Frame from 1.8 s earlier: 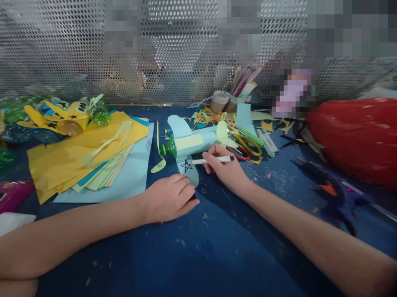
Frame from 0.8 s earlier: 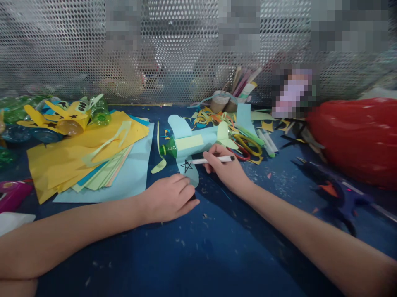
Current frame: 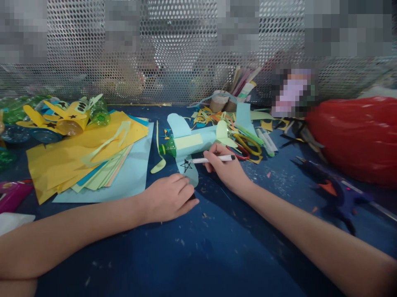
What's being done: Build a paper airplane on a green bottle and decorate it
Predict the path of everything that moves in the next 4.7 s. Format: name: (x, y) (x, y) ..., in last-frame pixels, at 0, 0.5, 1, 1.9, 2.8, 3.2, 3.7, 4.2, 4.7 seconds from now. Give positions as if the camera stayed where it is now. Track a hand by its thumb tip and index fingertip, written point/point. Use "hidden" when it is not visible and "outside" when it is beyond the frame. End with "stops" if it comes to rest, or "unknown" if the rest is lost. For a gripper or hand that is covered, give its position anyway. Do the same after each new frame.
white marker with black tip: (213, 159) (207, 162) (206, 163) (207, 162) (208, 161) (209, 162) (209, 162) stops
right hand: (203, 151)/(212, 159) (197, 154)/(207, 162) (196, 156)/(206, 162) (198, 155)/(207, 162) (199, 154)/(207, 161) (199, 155)/(209, 162) (198, 155)/(208, 161) (203, 152)/(212, 159) (201, 153)/(210, 161)

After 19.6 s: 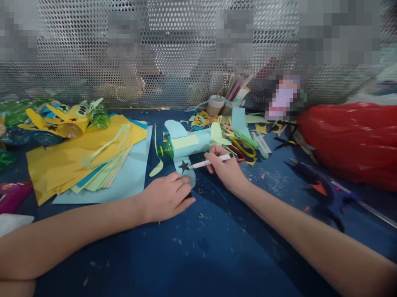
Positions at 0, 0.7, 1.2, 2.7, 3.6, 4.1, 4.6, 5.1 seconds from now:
green bottle airplane with light blue paper wings: (187, 145) (188, 144) (187, 144) (191, 155) (186, 140) (187, 140) (186, 139) (185, 136)
white marker with black tip: (211, 162) (217, 162) (216, 159) (183, 111) (232, 122) (228, 123) (230, 121) (233, 122)
left hand: (196, 200)/(186, 192) (195, 199)/(187, 192) (196, 202)/(189, 194) (181, 126)/(176, 132) (171, 115)/(168, 118) (170, 147)/(167, 129) (162, 151)/(163, 135) (164, 145)/(162, 134)
right hand: (204, 155)/(213, 161) (216, 145)/(214, 158) (211, 158)/(208, 154) (171, 140)/(173, 144) (220, 123)/(229, 124) (217, 128)/(225, 127) (217, 128)/(222, 126) (220, 133)/(227, 126)

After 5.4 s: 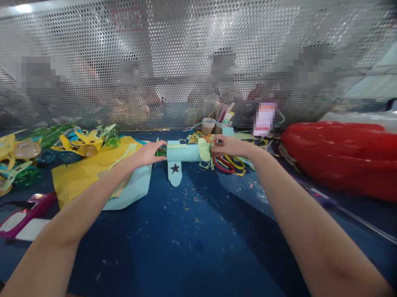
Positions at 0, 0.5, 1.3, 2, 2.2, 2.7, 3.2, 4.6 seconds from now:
white marker with black tip: (219, 142) (218, 143) (218, 143) (222, 131) (216, 124) (189, 150) stops
right hand: (209, 151)/(214, 144) (212, 154)/(216, 147) (210, 154)/(215, 147) (211, 131)/(218, 134) (219, 112)/(214, 121) (183, 147)/(189, 149) stops

